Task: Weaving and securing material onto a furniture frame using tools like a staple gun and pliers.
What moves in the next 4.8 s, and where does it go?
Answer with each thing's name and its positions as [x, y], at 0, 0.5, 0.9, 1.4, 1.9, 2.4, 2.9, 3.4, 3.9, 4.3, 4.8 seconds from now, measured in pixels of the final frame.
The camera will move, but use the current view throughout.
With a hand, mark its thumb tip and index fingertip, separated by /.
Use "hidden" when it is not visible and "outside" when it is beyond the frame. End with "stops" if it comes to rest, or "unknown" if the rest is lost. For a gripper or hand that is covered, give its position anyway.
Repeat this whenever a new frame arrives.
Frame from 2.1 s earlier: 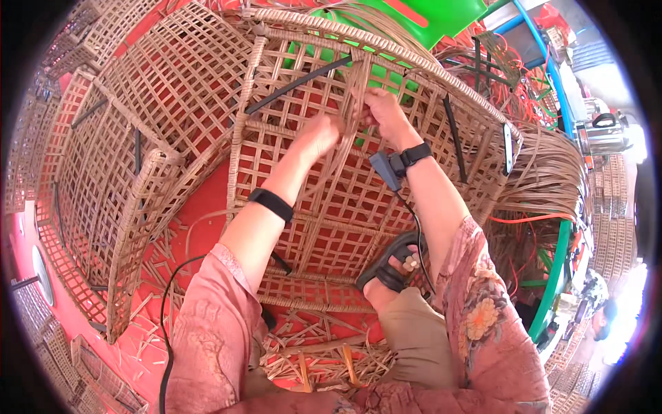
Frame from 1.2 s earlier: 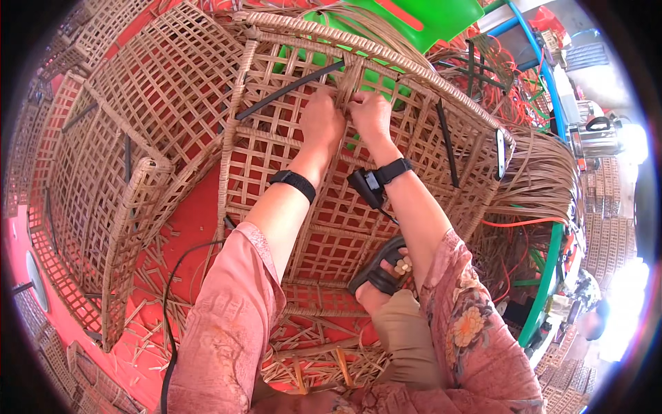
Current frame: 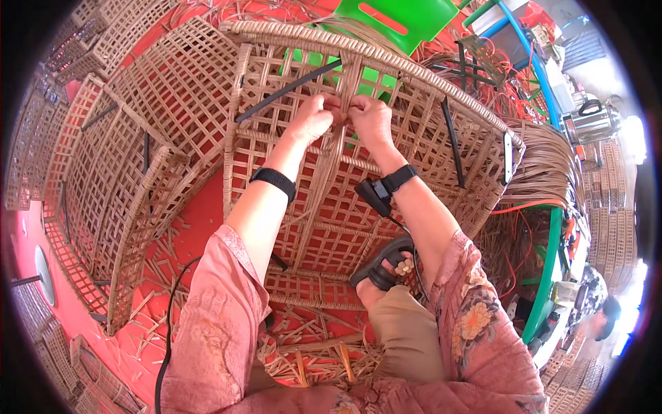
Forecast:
long tan rattan strip: [329, 166] [326, 172] [322, 175] [314, 172] [314, 169] [347, 141] [313, 206] [374, 375] outside hidden [499, 393]
left hand: [341, 117]/[339, 108] [340, 109]/[336, 112] [331, 114]/[330, 118] [311, 57]/[317, 67] [338, 90]/[338, 82] [340, 166]/[325, 176] [307, 125]/[329, 137] outside/[396, 413] outside unknown
right hand: [353, 110]/[351, 104] [353, 105]/[347, 105] [342, 103]/[337, 107] [342, 80]/[336, 81] [355, 67]/[349, 74] [381, 92]/[361, 99] [345, 197]/[315, 234] [366, 364]/[363, 347] outside unknown

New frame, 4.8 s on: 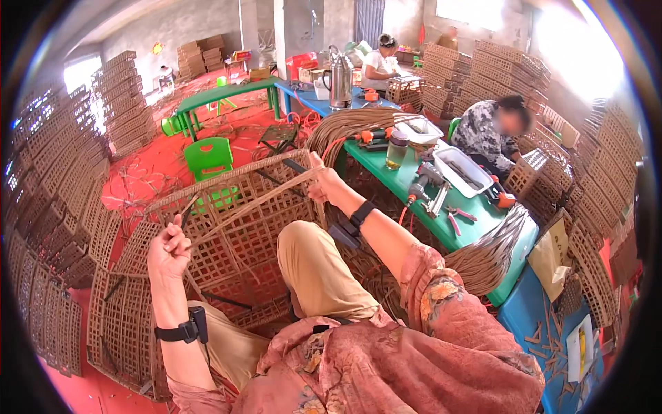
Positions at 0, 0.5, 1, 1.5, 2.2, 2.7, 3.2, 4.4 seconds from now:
long tan rattan strip: [253, 205] [274, 215] [309, 301] [309, 308] [284, 330] [262, 322] [252, 288] [258, 228]
left hand: [172, 224]/[178, 215] [177, 216]/[183, 208] [203, 211]/[206, 207] [204, 195]/[208, 192] [201, 221]/[205, 220] [219, 225]/[224, 224] [234, 231]/[243, 233] [216, 187]/[216, 189]
right hand: [313, 153]/[310, 177] [385, 106]/[401, 77] [354, 239]/[357, 226] [346, 259]/[342, 246] [355, 257]/[342, 248] [297, 235]/[286, 219] [213, 208]/[218, 212] [221, 190]/[220, 192]

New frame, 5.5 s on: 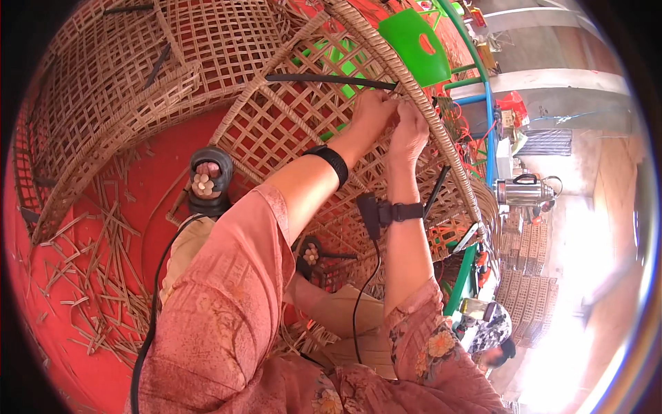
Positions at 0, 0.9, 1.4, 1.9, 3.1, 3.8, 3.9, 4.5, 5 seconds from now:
woven wicker furniture frame: [341, 171] [341, 171] [341, 171] [341, 171] [325, 167] [331, 167] [326, 166] [329, 162] [332, 166]
long tan rattan strip: [396, 103] [387, 104] [386, 107] [380, 113] [202, 214] [327, 149] [325, 151] [300, 188] [318, 168]
left hand: [397, 101]/[391, 110] [388, 109]/[375, 113] [386, 112]/[374, 110] [377, 103]/[376, 95] [55, 156]/[50, 158] [374, 103]/[374, 103] [374, 104]/[375, 103] [365, 100]/[359, 95] [328, 205]/[314, 185]
right hand: [406, 105]/[401, 101] [395, 102]/[397, 103] [401, 100]/[396, 101] [409, 103]/[398, 102] [387, 104]/[381, 97] [378, 107]/[373, 104] [378, 107]/[374, 105] [377, 111]/[367, 113] [368, 106]/[376, 120]

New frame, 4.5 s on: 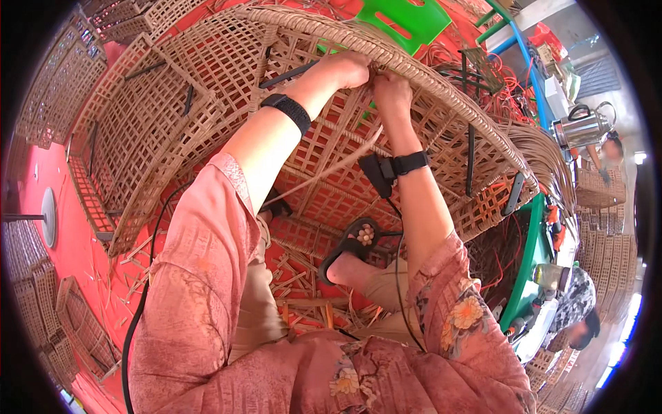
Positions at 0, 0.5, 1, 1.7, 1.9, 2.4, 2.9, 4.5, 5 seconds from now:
long tan rattan strip: [331, 169] [325, 144] [228, 160] [319, 151] [323, 149] [354, 110] [254, 130] [328, 129] [211, 174]
left hand: [363, 72]/[359, 70] [321, 171]/[313, 158] [79, 271]/[83, 279] [349, 79]/[355, 79] [361, 83]/[369, 79] [353, 90]/[342, 83] [137, 210]/[121, 214] [314, 160]/[294, 154] [76, 288]/[77, 300]
right hand: [379, 78]/[374, 83] [365, 76]/[381, 86] [369, 73]/[378, 85] [379, 83]/[372, 81] [376, 83]/[369, 84] [372, 83]/[370, 85] [357, 80]/[362, 88] [356, 79]/[360, 83] [355, 84]/[366, 88]

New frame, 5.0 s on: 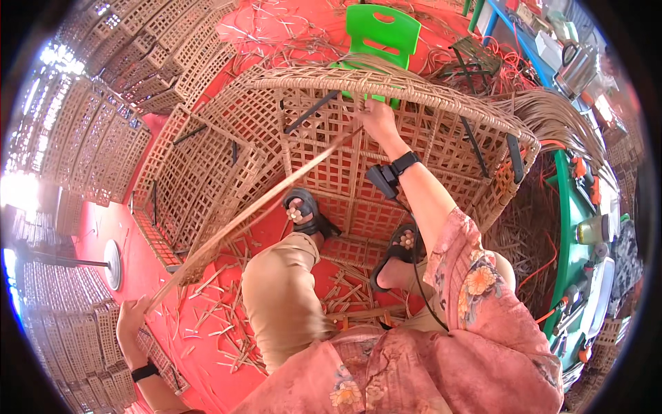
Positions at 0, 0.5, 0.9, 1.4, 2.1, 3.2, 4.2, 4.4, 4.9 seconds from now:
long tan rattan strip: [259, 202] [332, 196] [344, 184] [340, 199] [277, 231] [355, 183] [360, 250] [355, 243] [349, 198]
left hand: [148, 303]/[148, 314] [281, 151]/[282, 155] [355, 115]/[366, 115] [341, 142]/[331, 142] [153, 259]/[147, 276] [345, 232]/[329, 224] [356, 134]/[368, 132] [351, 129]/[356, 128] [343, 149]/[331, 152]
right hand: [355, 111]/[366, 111] [368, 114]/[361, 113] [365, 121]/[360, 121] [352, 112]/[361, 117] [360, 118]/[356, 115] [350, 125]/[366, 124] [366, 130]/[360, 128] [363, 136]/[362, 135] [358, 127]/[367, 126]

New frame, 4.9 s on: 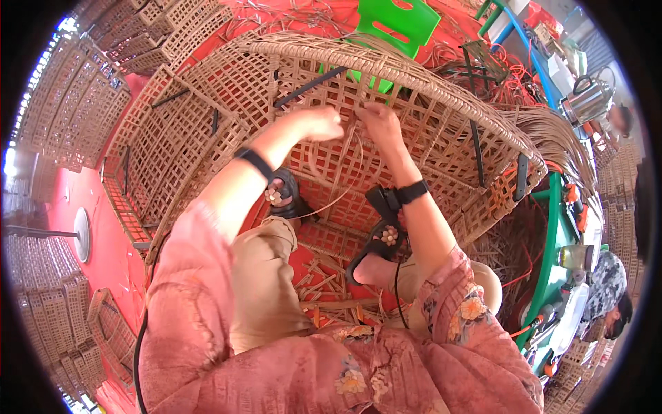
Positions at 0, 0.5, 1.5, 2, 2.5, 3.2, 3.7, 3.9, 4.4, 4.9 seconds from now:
long tan rattan strip: [336, 186] [253, 215] [324, 203] [340, 177] [339, 186] [318, 238] [223, 219] [278, 203] [323, 186] [318, 187]
left hand: [337, 132]/[323, 134] [193, 319]/[180, 311] [309, 123]/[310, 124] [362, 126]/[364, 122] [356, 129]/[351, 119] [301, 360]/[277, 348] [94, 339]/[95, 339] [148, 199]/[138, 214] [348, 124]/[360, 118] [348, 124]/[354, 122]
right hand: [356, 111]/[365, 111] [353, 112]/[359, 119] [363, 120]/[358, 121] [363, 122]/[356, 124] [358, 127]/[353, 125] [351, 124]/[362, 119] [355, 123]/[362, 115] [366, 124]/[364, 118] [360, 127]/[358, 124] [352, 125]/[353, 134]

